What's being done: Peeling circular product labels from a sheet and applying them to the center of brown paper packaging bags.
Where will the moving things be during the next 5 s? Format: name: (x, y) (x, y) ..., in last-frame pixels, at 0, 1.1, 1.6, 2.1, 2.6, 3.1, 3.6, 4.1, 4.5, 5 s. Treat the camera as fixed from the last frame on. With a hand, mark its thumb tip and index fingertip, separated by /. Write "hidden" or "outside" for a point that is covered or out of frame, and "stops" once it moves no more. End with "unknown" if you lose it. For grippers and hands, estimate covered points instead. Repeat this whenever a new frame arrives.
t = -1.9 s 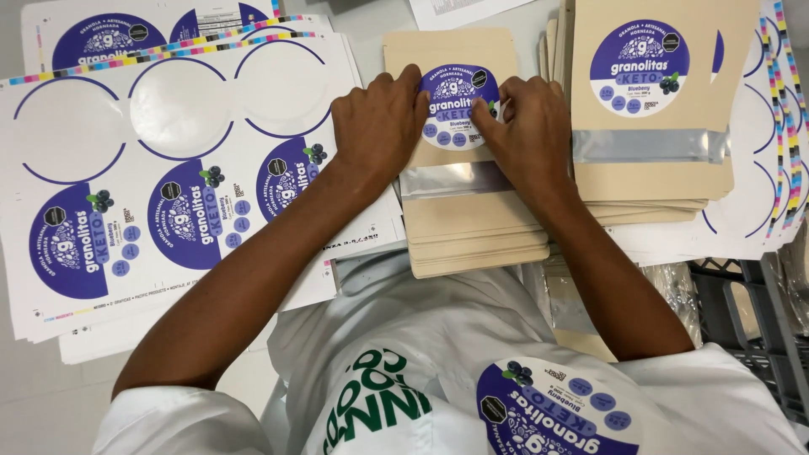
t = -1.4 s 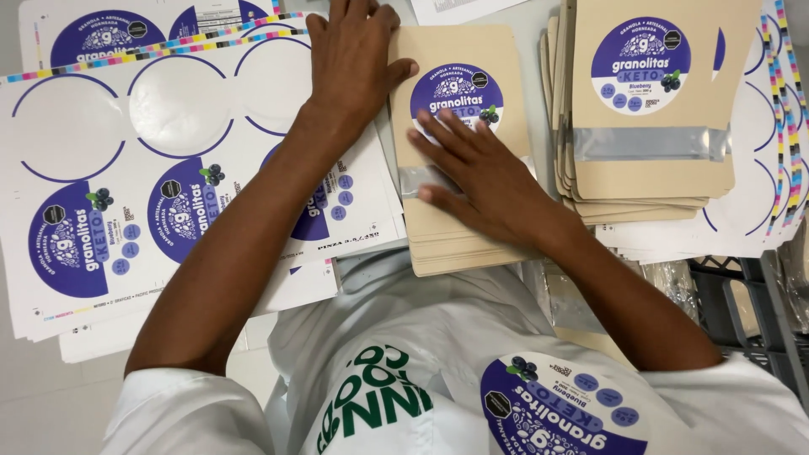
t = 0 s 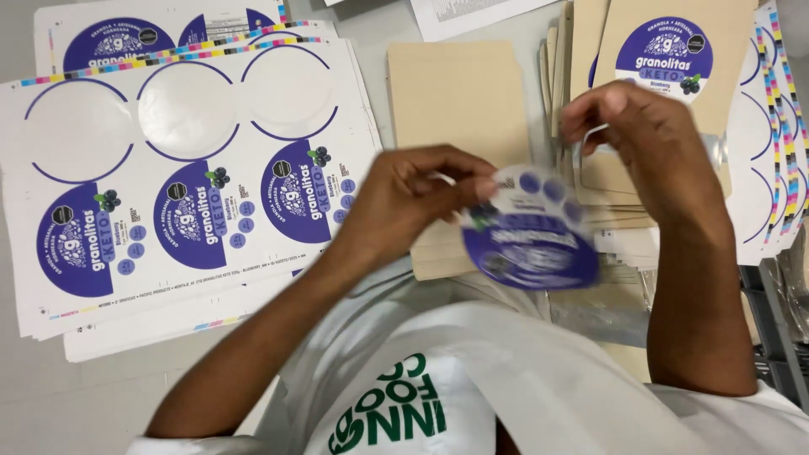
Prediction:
brown paper bag: (460, 124) (460, 124) (460, 124) (460, 124) (460, 124) (642, 80) (666, 91) stops
round purple label: (528, 230) (477, 98) (468, 111) (461, 112) (463, 118) (645, 39) (667, 60) stops
round purple label: (307, 190) (307, 190) (307, 190) (307, 190) (307, 190) (307, 190) (357, 173) (416, 155) (571, 295) (566, 382)
round purple label: (205, 212) (205, 212) (205, 212) (205, 212) (205, 212) (205, 212) (262, 215) (324, 201) (364, 178) (337, 101)
round purple label: (94, 240) (94, 240) (94, 240) (94, 240) (94, 240) (94, 240) (152, 244) (222, 218) (265, 219) (234, 116)
white label sheet: (196, 173) (196, 173) (196, 173) (196, 173) (196, 173) (196, 173) (250, 171) (323, 163) (346, 130) (330, 57)
left hand: (487, 197)/(493, 184) (425, 96)/(434, 73) (421, 100)/(425, 53) (417, 102)/(411, 61) (412, 70)/(405, 38) (394, 238)/(380, 132) (427, 237)/(420, 219) (401, 182)/(403, 195) (518, 355)/(539, 343) (389, 188)/(384, 139)
right hand: (599, 104)/(569, 123) (503, 95)/(514, 98) (491, 112)/(500, 124) (485, 113)/(521, 106) (441, 225)/(439, 152) (701, 82)/(723, 68) (486, 178)/(454, 219) (465, 201)/(456, 199) (521, 166)/(514, 167) (441, 164)/(432, 177)

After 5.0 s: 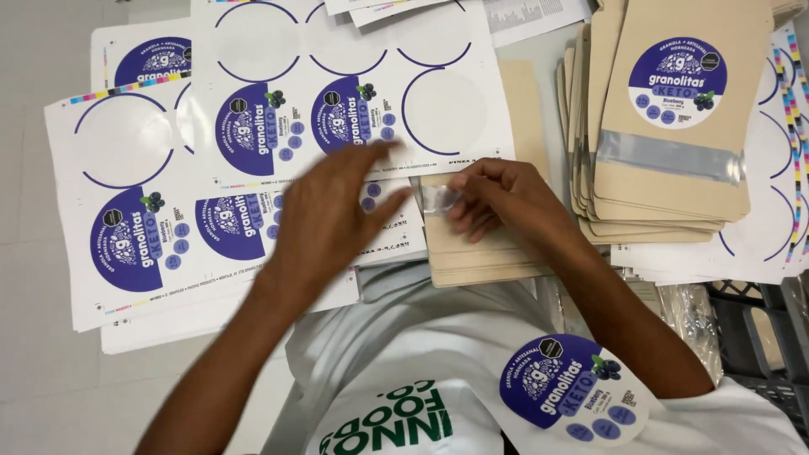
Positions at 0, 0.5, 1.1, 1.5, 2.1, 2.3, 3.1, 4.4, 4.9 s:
brown paper bag: (521, 133) (521, 133) (521, 133) (521, 133) (521, 133) (521, 133) (521, 133) (521, 133) (556, 107)
round purple label: (356, 116) (401, 151) (334, 112) (424, 404) stops
round purple label: (262, 129) (308, 168) (331, 212) (380, 201) (379, 152) (294, 92) (463, 138) (476, 135) (553, 76)
white label sheet: (351, 76) (406, 123) (417, 116) (440, 116) (526, 86) (420, 53) hidden hidden hidden
left hand: (403, 198)/(399, 153) (442, 196)/(437, 170) (272, 117)/(290, 139) (391, 305)/(416, 260) (372, 174)/(376, 168) (227, 96)/(241, 92) (447, 200)/(412, 98) (432, 92)/(419, 56) (420, 184)/(410, 139)
right hand: (453, 177)/(444, 189) (457, 177)/(432, 189) (483, 193)/(477, 199) (521, 167)/(505, 159) (453, 202)/(442, 189) (491, 111)/(487, 116) (491, 126)/(494, 149) (451, 224)/(445, 161) (620, 126)/(626, 126)

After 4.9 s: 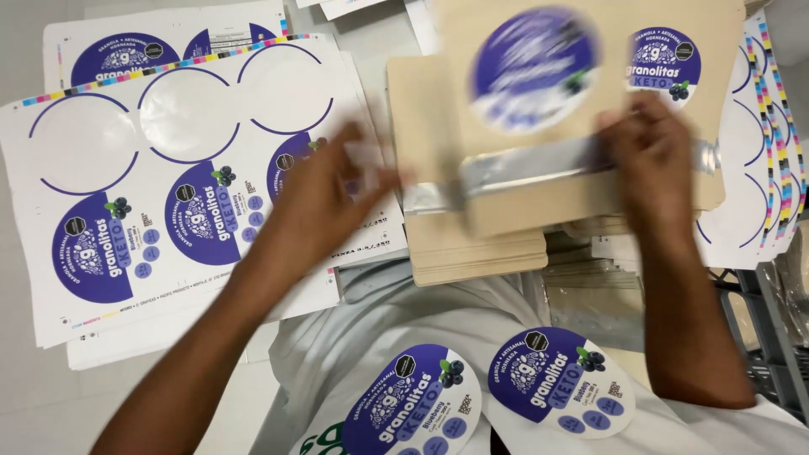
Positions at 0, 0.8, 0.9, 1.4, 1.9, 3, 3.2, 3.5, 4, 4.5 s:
brown paper bag: (537, 101) (644, 95) (644, 95) (644, 95) (644, 95) (644, 95) hidden hidden hidden hidden
brown paper bag: (427, 145) (427, 145) (427, 145) (427, 145) (427, 145) (588, 86) (654, 92) (653, 100) stops
round purple label: (562, 382) (562, 382) (562, 382) (562, 382) (562, 382) (562, 382) (545, 381) (502, 226) (468, 115) (459, 125)
round purple label: (412, 403) (379, 314) (384, 241) (457, 119) (457, 126) (591, 53) (660, 65) (656, 71) stops
round purple label: (533, 70) (643, 60) (643, 60) (643, 60) (643, 60) hidden hidden hidden hidden hidden
left hand: (402, 183)/(391, 137) (399, 235)/(412, 226) (424, 195)/(432, 186) (428, 113)/(406, 130) (432, 115)/(402, 112) (515, 199)/(504, 155) (561, 348)/(560, 338) (493, 184)/(510, 175) (442, 118)/(421, 134) (437, 122)/(402, 124)
right hand: (601, 119)/(607, 118) (516, 143)/(507, 144) (482, 177)/(466, 175) (483, 123)/(500, 143) (483, 129)/(506, 141) (640, 99)/(654, 97) (711, 107)/(743, 89) (573, 146)/(565, 143) (478, 124)/(489, 131) (479, 128)/(507, 130)

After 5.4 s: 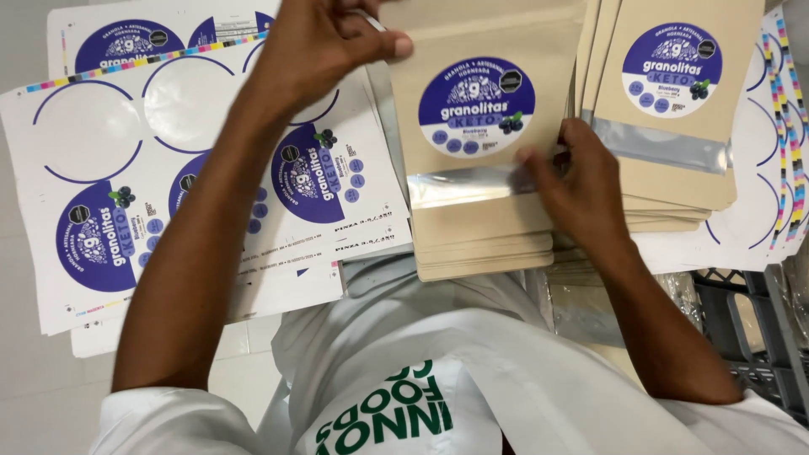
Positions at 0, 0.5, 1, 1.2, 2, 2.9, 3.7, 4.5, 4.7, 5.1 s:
brown paper bag: (483, 116) (678, 107) (669, 106) stops
round purple label: (477, 107) (687, 82) (677, 80) stops
round purple label: (317, 173) (317, 173) (353, 146) (380, 139) (331, 127) (564, 351) stops
round purple label: (202, 196) (202, 196) (257, 176) (281, 180) (318, 198) (357, 161) (364, 171) (385, 403) stops
round purple label: (107, 235) (107, 235) (117, 196) (181, 208) (204, 207) (256, 204) (264, 231) (337, 215) (322, 212) (345, 130)
white label sheet: (202, 162) (202, 162) (254, 127) (280, 140) (311, 127) (345, 126) (362, 141) (393, 123) (389, 120) (469, 83)
left hand: (410, 47)/(392, 12) (302, 74)/(265, 25) unknown
right hand: (526, 153)/(550, 139) (712, 93)/(759, 66) (425, 183)/(412, 169) (450, 162)/(432, 148) (468, 165)/(456, 156) (454, 148)/(459, 125) (416, 181)/(422, 159) (478, 156)/(465, 131) (395, 214)/(402, 228) (428, 160)/(423, 155)

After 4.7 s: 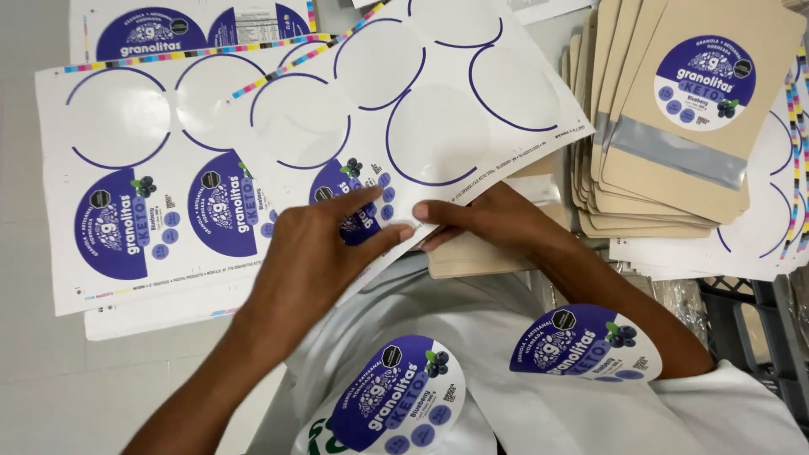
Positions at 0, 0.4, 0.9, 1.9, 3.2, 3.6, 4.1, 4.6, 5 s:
brown paper bag: (525, 190) (525, 190) (525, 190) (525, 190) (499, 134) (692, 85) (686, 96) stops
round purple label: (398, 393) (398, 393) (398, 393) (398, 393) (398, 393) (405, 396) (413, 194) (489, 122) (485, 129)
round purple label: (351, 202) (386, 120) (218, 45) (488, 120) (493, 123) (702, 52) (694, 62) stops
white label sheet: (411, 116) (495, 82) hidden hidden hidden hidden hidden hidden hidden
left hand: (405, 229)/(379, 189) (351, 155)/(364, 141) (164, 41)/(187, 55) (454, 129)/(437, 144) (437, 66)/(427, 39) (417, 370)/(428, 349) (435, 144)/(451, 132) (452, 125)/(435, 132) (451, 128)/(434, 136)
right hand: (415, 209)/(419, 224) (453, 157)/(446, 152) outside (502, 126)/(511, 133) (515, 165)/(547, 128) (764, 94)/(792, 75) (490, 165)/(482, 155) (506, 139)/(517, 149) (502, 143)/(527, 162)

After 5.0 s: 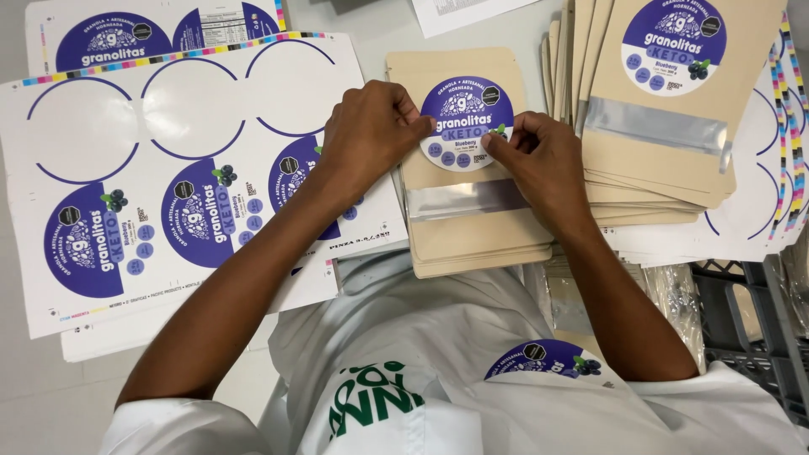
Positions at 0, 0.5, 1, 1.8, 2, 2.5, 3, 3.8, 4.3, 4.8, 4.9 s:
brown paper bag: (465, 154) (465, 154) (470, 148) (676, 85) (681, 81) (681, 81) (681, 81) (681, 81) hidden hidden hidden
brown paper bag: hidden hidden hidden (467, 153) (467, 153) (467, 153) (467, 153) (482, 114) (686, 78) stops
round purple label: (554, 363) (554, 363) (554, 363) (573, 367) (506, 213) (471, 116) (464, 126) (476, 101) (688, 52) stops
round purple label: (465, 124) (461, 130) (462, 129) (683, 54) (684, 49) (684, 49) (684, 49) (684, 49) hidden hidden hidden
left hand: (430, 124)/(413, 133) (420, 98)/(394, 53) (415, 78)/(403, 43) (566, 329)/(567, 323) (503, 166)/(506, 159) (434, 123)/(420, 136) (430, 131)/(412, 126) (413, 43)/(387, 26) (338, 36)/(310, 30) unknown
right hand: (484, 137)/(510, 155) (484, 137)/(515, 100) (455, 218)/(465, 143) (760, 97)/(793, 79) (606, 116)/(595, 119) (491, 120)/(500, 130) (491, 130)/(511, 132) (497, 175)/(536, 128) (776, 86)/(767, 84) (371, 208)/(398, 211) (375, 190)/(372, 195)

